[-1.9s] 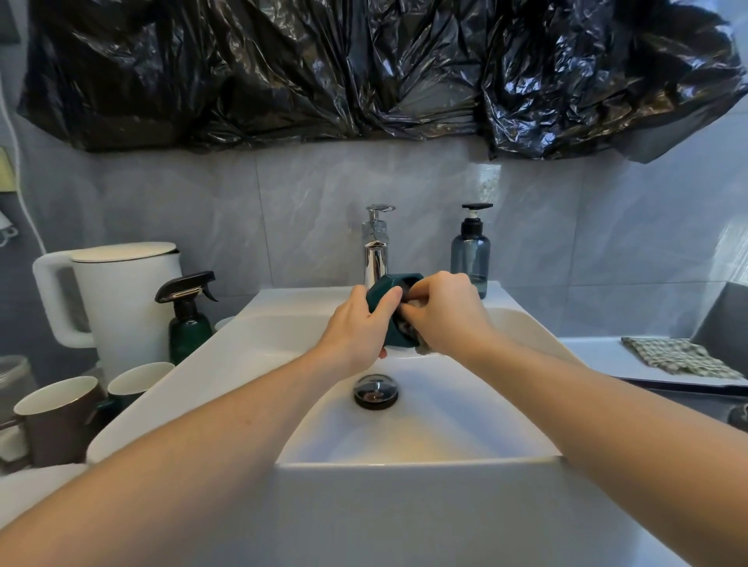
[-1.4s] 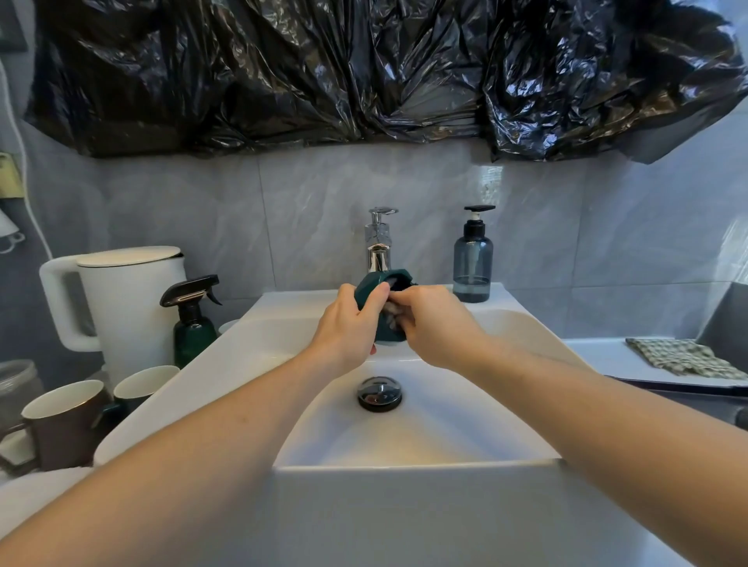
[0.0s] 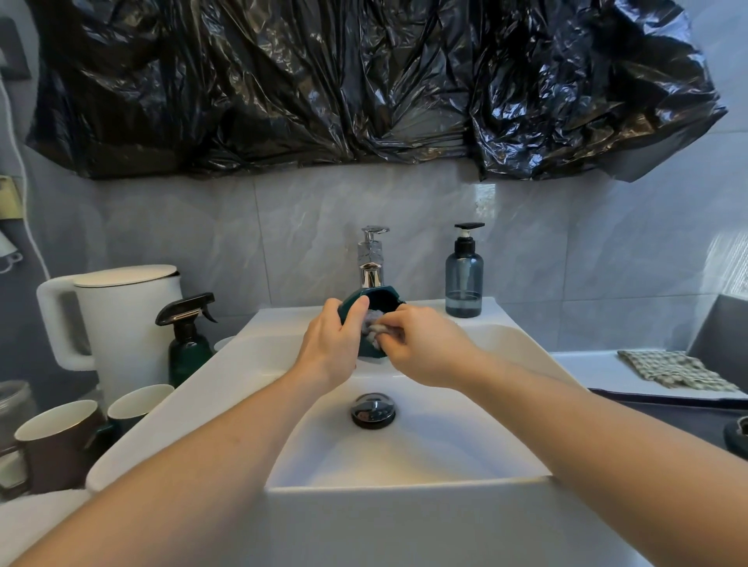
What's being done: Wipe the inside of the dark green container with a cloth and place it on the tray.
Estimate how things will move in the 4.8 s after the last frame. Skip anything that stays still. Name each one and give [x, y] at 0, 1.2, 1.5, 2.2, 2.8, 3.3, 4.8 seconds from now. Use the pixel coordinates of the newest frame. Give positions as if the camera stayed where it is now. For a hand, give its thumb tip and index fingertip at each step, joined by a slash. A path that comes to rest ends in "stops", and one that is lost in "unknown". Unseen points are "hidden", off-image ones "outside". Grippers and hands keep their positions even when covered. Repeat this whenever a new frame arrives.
grey cleaning cloth: [374, 329] [390, 324] [378, 335] [365, 332] [371, 336] [380, 330] [423, 301]
left hand: [365, 292]/[355, 319] [375, 304]/[370, 324] [368, 291]/[357, 315] [349, 293]/[344, 315] [362, 295]/[356, 319] [364, 298]/[351, 322] [374, 306]/[363, 311]
right hand: [378, 332]/[374, 342] [386, 320]/[371, 307] [383, 336]/[353, 334] [375, 336]/[344, 320] [375, 334]/[354, 337] [384, 335]/[377, 334] [404, 318]/[397, 285]

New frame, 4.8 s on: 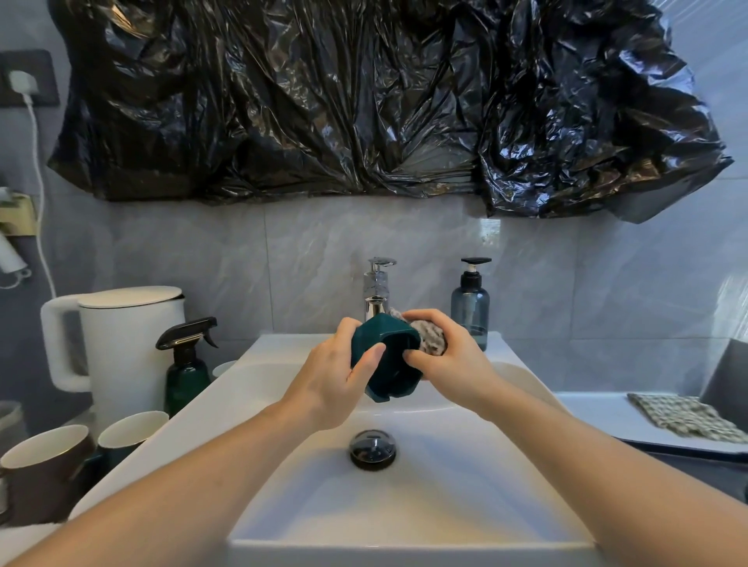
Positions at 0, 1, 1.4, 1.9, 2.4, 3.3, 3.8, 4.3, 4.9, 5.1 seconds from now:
dark green faceted container: [386, 357] [375, 380] [371, 373] [369, 363] [378, 369] [370, 357] [369, 352] [381, 377] [370, 360] [372, 351]
grey cleaning cloth: [428, 337] [382, 345] [383, 342] [395, 341] [413, 351] [405, 355] [407, 346] [400, 345] [392, 340] [410, 366]
left hand: [378, 341]/[367, 345] [348, 361]/[353, 348] [345, 351]/[349, 346] [337, 346]/[342, 343] [362, 363]/[366, 348] [338, 356]/[351, 342] [341, 349]/[355, 337] [372, 380]/[376, 356] [354, 356]/[352, 344] [357, 349]/[351, 338]
right hand: [409, 353]/[402, 319] [390, 362]/[369, 322] [387, 350]/[367, 321] [394, 353]/[380, 318] [399, 361]/[391, 328] [396, 352]/[383, 332] [393, 356]/[386, 320] [404, 359]/[386, 326] [390, 360]/[377, 314] [395, 375]/[388, 333]

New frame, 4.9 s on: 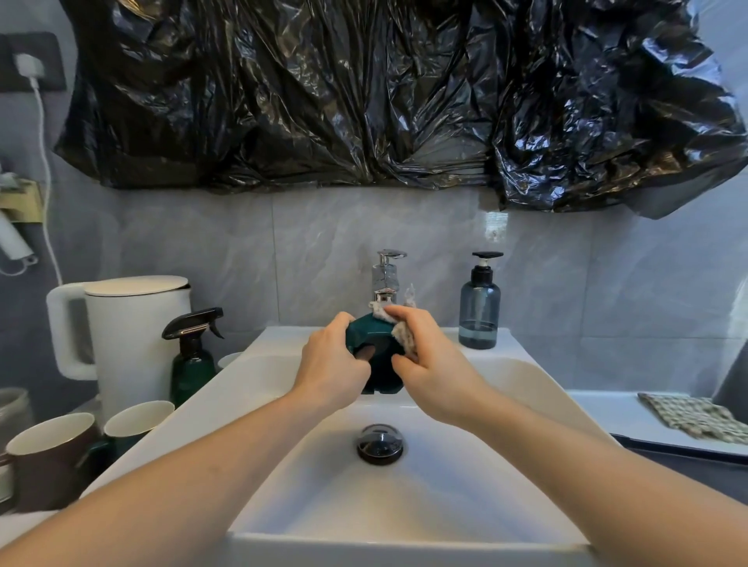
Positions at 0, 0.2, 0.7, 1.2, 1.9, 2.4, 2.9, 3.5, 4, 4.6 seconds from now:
dark green faceted container: [379, 353] [380, 345] [390, 349] [386, 363] [377, 345] [378, 336] [381, 341] [379, 359] [390, 336] [381, 335]
grey cleaning cloth: [402, 333] [420, 360] [433, 347] [415, 341] [412, 350] [411, 353] [419, 357] [403, 341] [422, 340] [415, 330]
left hand: [362, 349]/[360, 337] [365, 342]/[359, 331] [377, 346]/[370, 337] [375, 360]/[375, 339] [361, 334]/[358, 322] [361, 325]/[357, 319] [364, 335]/[365, 329] [362, 356]/[363, 343] [375, 326]/[373, 316] [371, 326]/[365, 319]
right hand: [399, 354]/[387, 306] [404, 369]/[397, 326] [415, 363]/[403, 329] [408, 363]/[391, 318] [400, 381]/[392, 317] [412, 379]/[394, 321] [405, 361]/[400, 330] [413, 366]/[382, 320] [418, 353]/[400, 309] [414, 348]/[393, 293]

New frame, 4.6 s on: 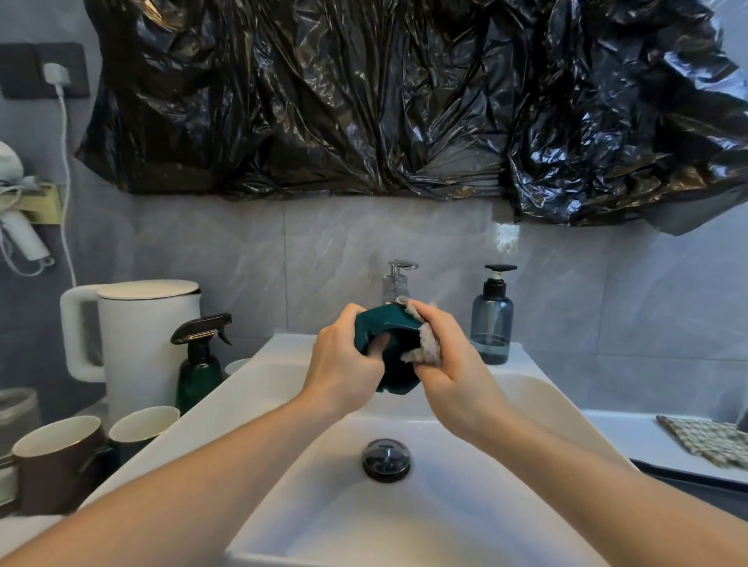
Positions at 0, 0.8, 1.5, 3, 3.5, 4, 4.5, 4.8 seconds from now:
dark green faceted container: [390, 347] [397, 388] [390, 369] [388, 357] [387, 354] [385, 352] [399, 361] [403, 380]
grey cleaning cloth: [425, 344] [421, 362] [426, 367] [420, 411] [416, 408] [412, 411] [437, 357] [431, 359]
left hand: [380, 337]/[374, 331] [391, 382]/[390, 358] [381, 362]/[377, 343] [369, 342]/[372, 336] [368, 335]/[371, 329] [365, 333]/[367, 329] [397, 366]/[388, 344] [392, 378]/[393, 359]
right hand: [424, 362]/[403, 305] [419, 379]/[397, 340] [411, 365]/[397, 339] [404, 381]/[395, 377] [400, 376]/[392, 366] [393, 381]/[387, 360] [428, 356]/[421, 352] [428, 359]/[417, 355]

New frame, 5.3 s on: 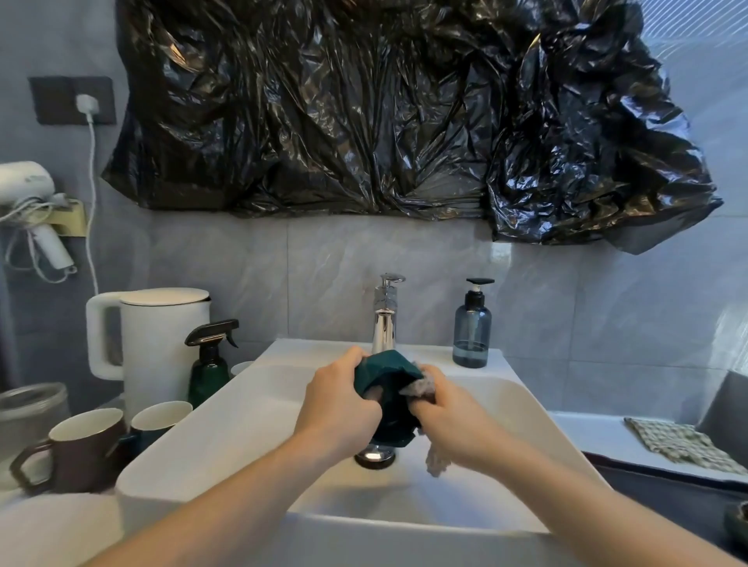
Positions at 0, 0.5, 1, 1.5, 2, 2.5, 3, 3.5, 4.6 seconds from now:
dark green faceted container: [389, 396] [384, 399] [386, 401] [387, 395] [378, 387] [385, 392] [385, 424] [379, 384] [395, 382]
grey cleaning cloth: [424, 395] [417, 404] [416, 396] [423, 396] [410, 399] [418, 405] [395, 407] [413, 391] [432, 396]
left hand: [370, 393]/[376, 375] [376, 393]/[376, 374] [377, 394]/[380, 374] [377, 389]/[376, 375] [368, 391]/[363, 365] [372, 395]/[368, 369] [367, 421]/[375, 390] [371, 386]/[362, 364] [385, 383]/[374, 363]
right hand: [414, 395]/[398, 376] [409, 401]/[398, 367] [412, 401]/[400, 355] [409, 396]/[407, 365] [405, 404]/[393, 356] [405, 404]/[396, 372] [404, 415]/[375, 363] [406, 391]/[401, 341] [423, 383]/[411, 373]

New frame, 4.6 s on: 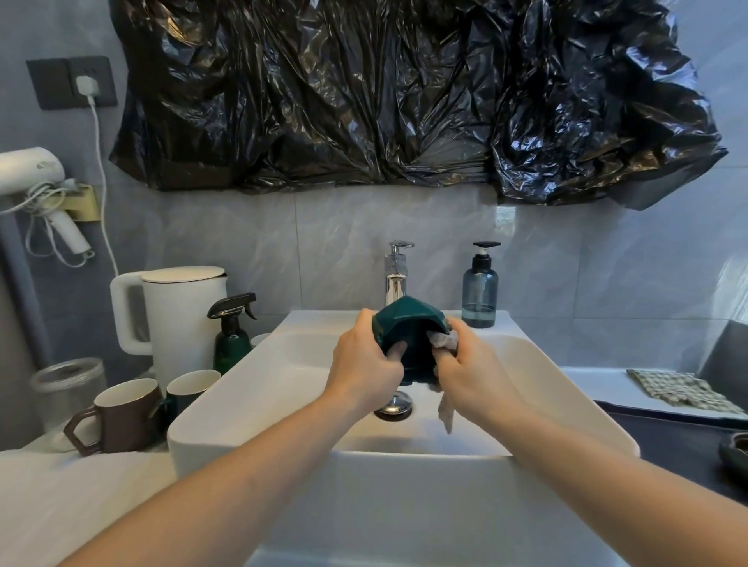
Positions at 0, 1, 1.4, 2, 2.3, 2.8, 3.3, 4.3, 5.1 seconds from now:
dark green faceted container: [410, 339] [380, 354] [388, 357] [375, 357] [333, 365] [325, 373] [332, 359] [678, 393] [659, 438]
grey cleaning cloth: [445, 350] [429, 375] [462, 383] [462, 384] [421, 346] [344, 318] [350, 332] stops
left hand: [401, 341]/[389, 324] [362, 362]/[356, 337] [372, 362]/[363, 344] [359, 336]/[356, 341] [319, 342]/[320, 348] [306, 351]/[302, 354] [321, 340]/[317, 348] [573, 386]/[546, 426] [559, 402]/[544, 425]
right hand: [436, 338]/[425, 331] [436, 377]/[437, 400] [455, 393]/[457, 375] [459, 386]/[459, 373] [423, 349]/[417, 336] [343, 315]/[358, 291] [368, 313]/[366, 330] [710, 383]/[698, 390] [695, 424]/[697, 445]

